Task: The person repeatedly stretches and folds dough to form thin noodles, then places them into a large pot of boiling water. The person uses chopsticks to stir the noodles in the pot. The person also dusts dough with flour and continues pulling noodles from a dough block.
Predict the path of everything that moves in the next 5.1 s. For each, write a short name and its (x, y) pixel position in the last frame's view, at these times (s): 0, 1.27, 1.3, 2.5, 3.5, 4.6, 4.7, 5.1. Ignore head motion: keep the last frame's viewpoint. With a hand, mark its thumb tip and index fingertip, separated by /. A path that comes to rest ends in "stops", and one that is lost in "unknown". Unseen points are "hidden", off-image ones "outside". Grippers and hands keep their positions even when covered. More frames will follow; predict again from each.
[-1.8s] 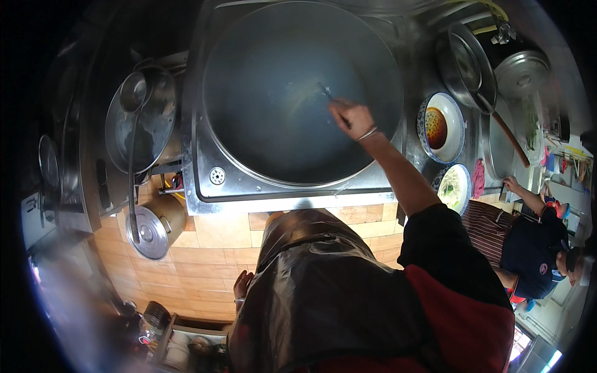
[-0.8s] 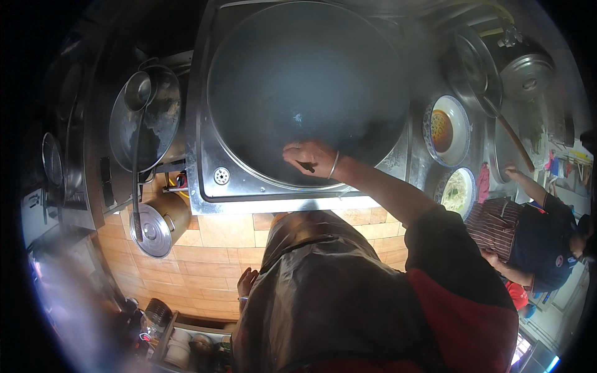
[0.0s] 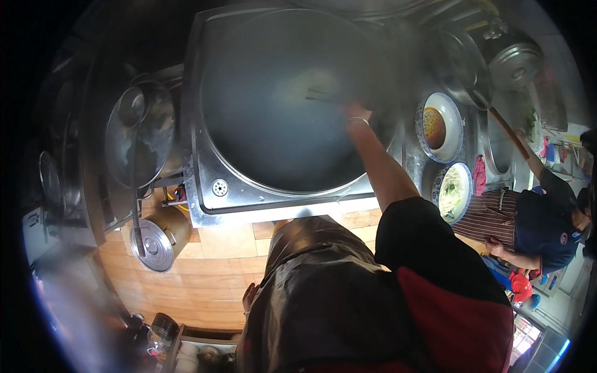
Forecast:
long dark chopsticks: (336, 99) (320, 115) (317, 119) (308, 122) (324, 108) (345, 115) (331, 119) (296, 148)
batch of boiling noodles: (310, 90) (309, 92) (307, 94) (298, 104) (303, 98) (300, 98) (299, 100) (266, 123)
left hand: (251, 286)/(253, 283) (249, 283)/(249, 279) (249, 282)/(249, 278) (248, 281)/(245, 276) (252, 285)/(247, 278) (255, 283)/(254, 278) (253, 281)/(252, 277) (243, 274)/(244, 270)
right hand: (339, 102)/(346, 99) (325, 108)/(325, 107) (321, 111)/(321, 111) (314, 116)/(315, 113) (337, 105)/(342, 103) (353, 109)/(356, 110) (339, 111)/(341, 113) (301, 147)/(300, 143)

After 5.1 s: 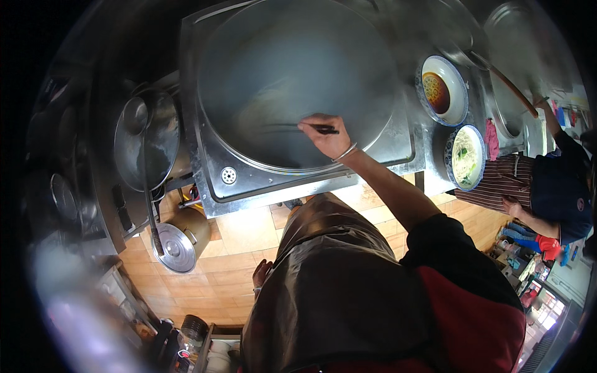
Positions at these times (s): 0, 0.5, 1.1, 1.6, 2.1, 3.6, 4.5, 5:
long dark chopsticks: (298, 127) (361, 84) (303, 74) (299, 103) (341, 90) (316, 114) (309, 121) (374, 94)
batch of boiling noodles: (266, 107) (302, 88) (260, 94) (255, 95) (300, 80) (288, 98) (283, 97) (303, 77)
right hand: (303, 125)/(302, 122) (360, 89)/(360, 87) (319, 70)/(318, 68) (301, 107)/(296, 104) (346, 83)/(346, 83) (320, 106)/(319, 108) (317, 115)/(314, 113) (378, 96)/(377, 95)

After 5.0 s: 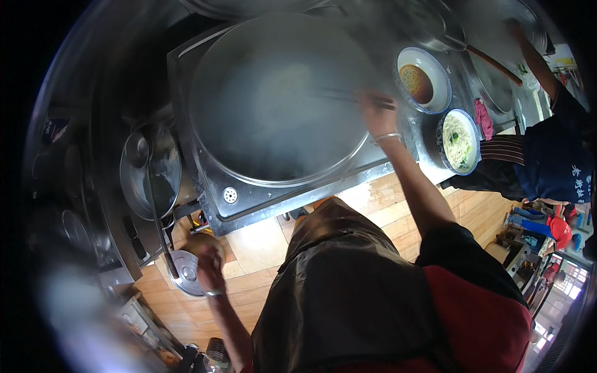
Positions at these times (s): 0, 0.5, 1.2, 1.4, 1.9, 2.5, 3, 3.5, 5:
long dark chopsticks: (354, 97) (337, 71) (419, 107) (403, 131) (398, 172) (388, 137) hidden hidden hidden
large round metal pot lid: (241, 7) outside outside outside (274, 112) (293, 94) (391, 137) (391, 137) hidden
batch of boiling noodles: (285, 93) (277, 77) (298, 80) (298, 80) hidden hidden hidden hidden hidden
left hand: (203, 253)/(206, 245) (232, 2)/outside outside outside (251, 73)/(237, 73) (277, 64)/(263, 65) (428, 167)/(431, 159) (467, 203)/(464, 201) (528, 93)/(525, 90)
right hand: (358, 98)/(357, 97) (327, 70)/(325, 69) (451, 150)/(444, 144) (422, 189)/(427, 180) (404, 220)/(403, 212) (401, 182)/(401, 170) (432, 268)/(430, 264) (486, 217)/(485, 214) (530, 174)/(528, 173)

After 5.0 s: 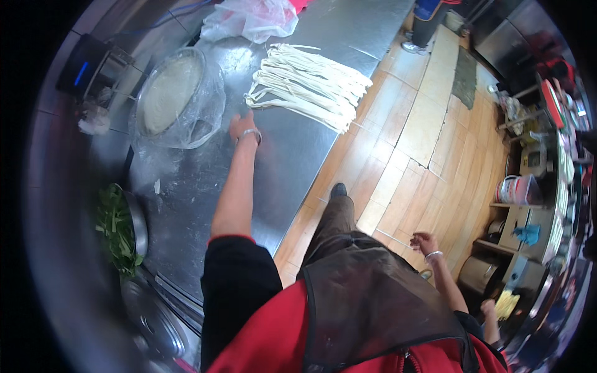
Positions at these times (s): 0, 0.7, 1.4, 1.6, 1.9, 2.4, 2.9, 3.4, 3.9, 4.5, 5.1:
crumpled translucent plastic bag: (250, 21) (250, 21) (250, 22) (249, 25) outside stops
lump of dough scraps: hidden hidden outside outside outside outside outside hidden hidden hidden (490, 9)
left hand: (251, 114)/(246, 117) (241, 120)/(235, 124) (246, 45)/(232, 59) (247, 53)/(230, 65) (266, 49)/(249, 51) (308, 30)/(295, 32) outside (458, 7)/(459, 6) (489, 20)/(491, 22) (498, 25)/(500, 25) (487, 12)/(485, 9)
right hand: (416, 236)/(413, 234) (459, 126)/(457, 127) (394, 26)/(392, 28) (377, 5)/(374, 4) outside outside outside (454, 8)/(452, 8) (493, 25)/(493, 27) (504, 26)/(497, 23) (487, 13)/(485, 12)

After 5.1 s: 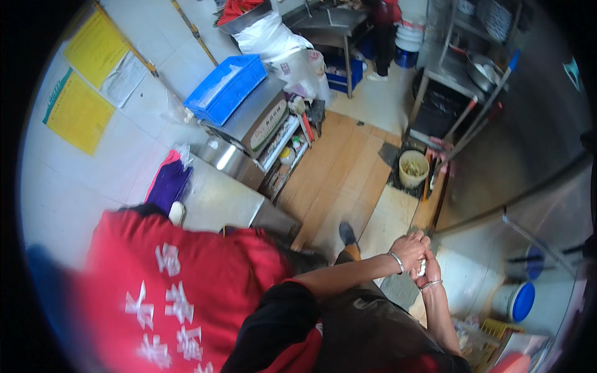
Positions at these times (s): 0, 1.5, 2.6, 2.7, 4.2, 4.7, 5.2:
lump of dough scraps: (422, 268) (175, 81) hidden hidden hidden hidden hidden
left hand: (416, 264)/(420, 246) (182, 128)/(177, 121) (362, 246)/(360, 251) (367, 251)/(364, 256) (386, 364)/(385, 363) outside outside
right hand: (429, 245)/(418, 250) (180, 87)/(173, 87) (307, 209)/(308, 213) (313, 216)/(314, 221) outside outside outside

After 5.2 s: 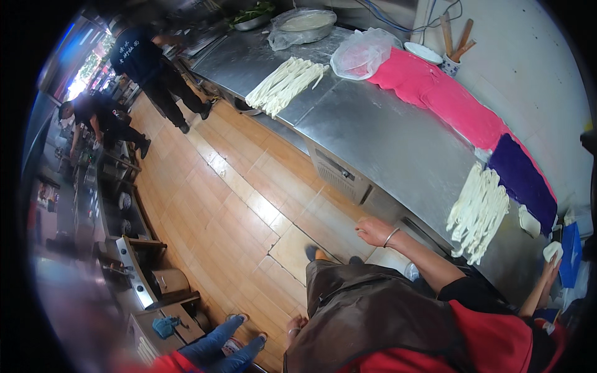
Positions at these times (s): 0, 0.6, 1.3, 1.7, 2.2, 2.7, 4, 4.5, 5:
tiny scrap of dough: hidden (265, 32) (265, 32) (265, 32) (265, 32) hidden (339, 43) stops
left hand: (299, 312)/(298, 311) (254, 178)/(256, 178) (283, 58)/(270, 56) (293, 56)/(294, 55) (287, 32)/(283, 34) (271, 43)/(271, 39) (335, 48)/(334, 42) (287, 83)/(292, 81) (289, 84)/(295, 81)
right hand: (361, 235)/(357, 231) (344, 171)/(347, 162) (325, 95)/(329, 89) (312, 43)/(323, 48) (319, 37)/(317, 40) (328, 44)/(335, 42) (383, 43)/(385, 43) (423, 66)/(429, 71) (434, 55)/(431, 53)

